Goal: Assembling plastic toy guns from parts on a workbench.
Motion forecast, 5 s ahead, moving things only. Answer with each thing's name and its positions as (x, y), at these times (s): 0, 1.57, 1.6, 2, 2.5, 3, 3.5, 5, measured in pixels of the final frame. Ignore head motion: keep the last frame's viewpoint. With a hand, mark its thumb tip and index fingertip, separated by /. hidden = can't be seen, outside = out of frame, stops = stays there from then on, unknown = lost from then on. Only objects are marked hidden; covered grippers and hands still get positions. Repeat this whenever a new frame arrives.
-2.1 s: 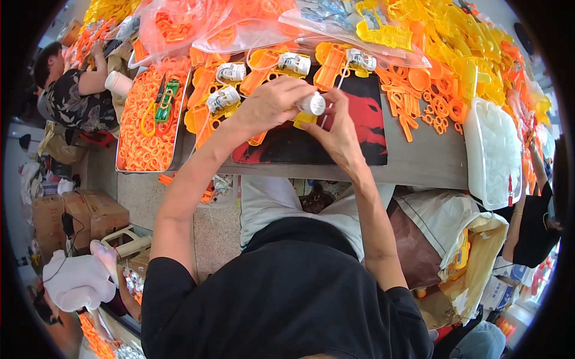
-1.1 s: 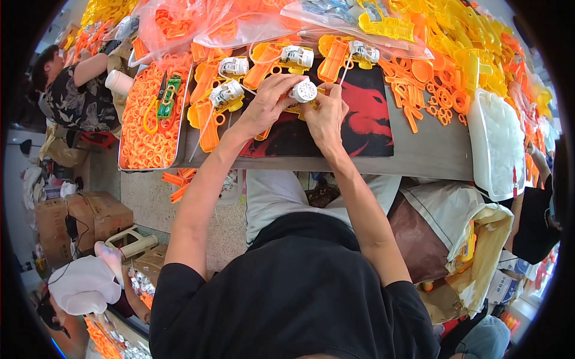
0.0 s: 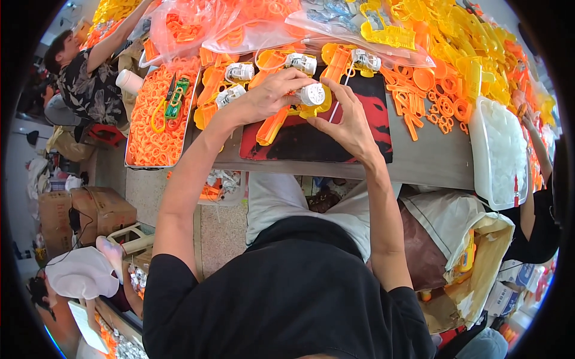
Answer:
yellow toy gun shell with orange grip: (293, 109) (282, 117) (283, 117) (280, 117) (283, 118) (292, 111) (295, 110) (284, 106)
white motor unit: (311, 94) (301, 97) (301, 97) (299, 95) (302, 107) (315, 102) (317, 102) (306, 103)
orange ring trigger: hidden hidden hidden hidden (434, 117) (353, 126) (307, 127) hidden
left hand: (301, 102)/(317, 84) (296, 106)/(306, 84) (296, 106)/(306, 84) (289, 106)/(305, 81) (291, 116)/(297, 100) (288, 115)/(287, 100) (294, 113)/(288, 106) (304, 117)/(303, 111)
right hand: (311, 121)/(324, 81) (300, 124)/(317, 84) (300, 124)/(316, 84) (293, 121)/(312, 80) (420, 123)/(425, 118) (360, 131)/(364, 126) (309, 140)/(311, 130) (316, 116)/(313, 98)

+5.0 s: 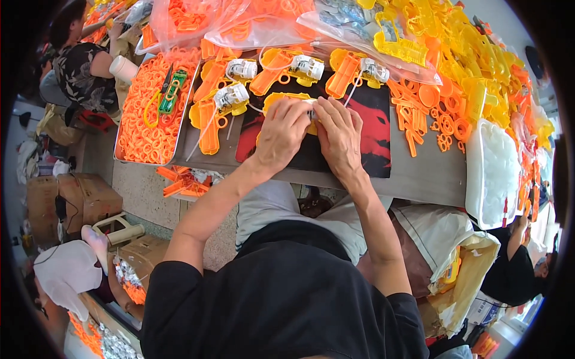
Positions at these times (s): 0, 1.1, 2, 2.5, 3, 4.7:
yellow toy gun shell with orange grip: (287, 109) (363, 144) (400, 105) stops
white motor unit: (311, 109) (383, 142) (422, 109) stops
orange ring trigger: hidden (354, 157) (408, 120) stops
yellow toy gun shell half: hidden hidden hidden outside outside (270, 119)
left hand: (306, 124)/(306, 118) (359, 164)/(373, 135) (349, 131)/(361, 108) (350, 135)/(360, 111) (363, 125)/(368, 109) (199, 194)/(224, 183)
right hand: (319, 123)/(317, 105) (398, 143)/(403, 132) (447, 64)/(447, 66) outside outside (240, 185)/(237, 178)

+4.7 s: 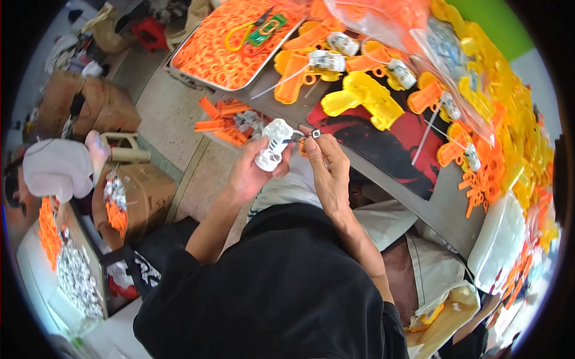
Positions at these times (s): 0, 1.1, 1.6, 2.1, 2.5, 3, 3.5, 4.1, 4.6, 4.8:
yellow toy gun shell half: (364, 99) (380, 106) (391, 106) (375, 108) (388, 106) (387, 106) (393, 105) (386, 106) (385, 101) (386, 101)
white motor unit: (273, 144) (411, 150) (408, 146) (405, 148) (413, 138) (413, 138) (417, 125) (420, 110) (418, 122) (411, 120)
orange battery grip: hidden (439, 171) (439, 171) (439, 171) (432, 163) (438, 144) (380, 109) (369, 108) stops
left hand: (257, 134)/(287, 137) (375, 101)/(377, 87) (380, 103)/(389, 92) (373, 113)/(377, 97) (384, 116)/(380, 108) (383, 111)/(378, 110) (372, 97)/(367, 84) (356, 116)/(368, 102) (359, 120)/(366, 98) (361, 118)/(367, 98)
right hand: (307, 144)/(303, 137) (393, 128)/(391, 128) (393, 128)/(395, 128) (385, 124)/(392, 130) (431, 169)/(447, 159) (433, 161)/(449, 157) (368, 143)/(391, 117) (404, 121)/(410, 101) (400, 127)/(406, 111) (397, 102)/(397, 98)

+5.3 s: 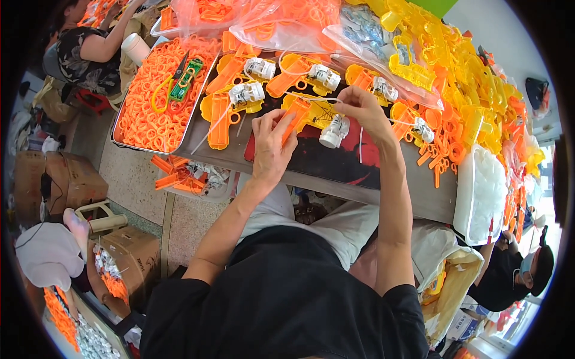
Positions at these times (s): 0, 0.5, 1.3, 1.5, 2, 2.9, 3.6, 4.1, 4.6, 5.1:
yellow toy gun shell half: (314, 110) (309, 106) (308, 105) (310, 104) (313, 106) (326, 123) (318, 118) (320, 112) stops
white motor unit: (334, 131) (334, 131) (334, 131) (334, 131) (334, 131) (344, 115) (323, 97) (329, 97) (325, 98) (323, 93)
orange battery grip: (294, 119) (296, 120) (295, 119) (298, 112) (300, 112) hidden (279, 140) (285, 141) (283, 143) (285, 129)
left hand: (290, 135)/(292, 114) (293, 134)/(293, 116) (295, 132)/(297, 115) (299, 125)/(298, 108) (296, 126)/(298, 109) (329, 115)/(340, 95) (310, 110)/(311, 87) (318, 110)/(319, 87) (316, 111)/(317, 88) (311, 107)/(316, 88)
right hand: (336, 106)/(337, 101) (326, 105)/(325, 94) (322, 104)/(319, 99) (321, 109)/(319, 108) (321, 112)/(320, 108) (346, 103)/(346, 97) (324, 165)/(320, 164) (319, 122)/(320, 119) (315, 123)/(321, 116) (322, 131)/(350, 86)

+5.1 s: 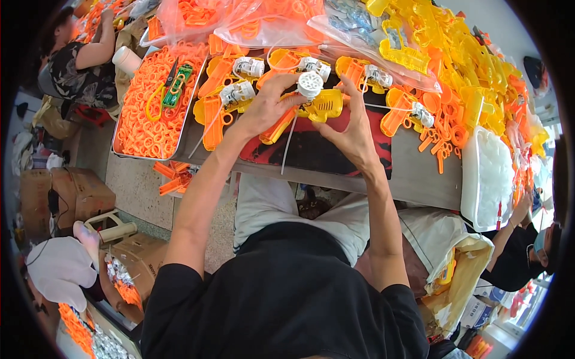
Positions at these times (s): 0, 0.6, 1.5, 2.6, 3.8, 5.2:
yellow toy gun shell half: (316, 107) (313, 114) (315, 125) (310, 119) (305, 115) (304, 116)
white motor unit: (309, 85) (327, 99) (329, 117) (326, 115) (325, 114) (315, 111)
orange battery grip: (279, 126) (278, 134) (291, 150) (291, 144) (289, 145) (291, 117)
orange ring trigger: hidden hidden (443, 147) (338, 154) hidden (298, 136)
left hand: (303, 101)/(307, 81) (311, 107)/(323, 90) (312, 124)/(321, 106) (302, 118)/(299, 110) (307, 120)/(298, 111) (297, 129)/(308, 112)
right hand: (317, 125)/(340, 76) (318, 124)/(347, 78) (435, 148)/(438, 144) (344, 154)/(346, 144) (316, 151)/(309, 135) (309, 125)/(318, 104)

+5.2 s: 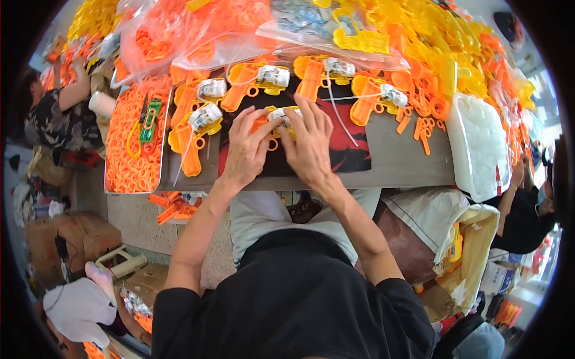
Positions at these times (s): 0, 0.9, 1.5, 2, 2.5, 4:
yellow toy gun shell half: (273, 124) (400, 143) (399, 126) stops
white motor unit: (284, 117) (412, 133) (417, 119) stops
orange battery grip: (261, 127) (400, 159) (400, 139) stops
orange ring trigger: (272, 144) (365, 140) (409, 140) hidden hidden hidden
yellow toy gun shell half: hidden hidden (391, 8) outside (271, 126) (255, 123)
left hand: (271, 137)/(279, 119) (349, 155)/(365, 137) (335, 151)/(347, 132) (343, 154)/(349, 134) (347, 214)/(338, 208) (181, 209)/(176, 203)
right hand: (283, 131)/(288, 108) (402, 129)/(419, 122) (405, 27)/(409, 20) outside (277, 107)/(275, 100) (232, 229)/(225, 228)

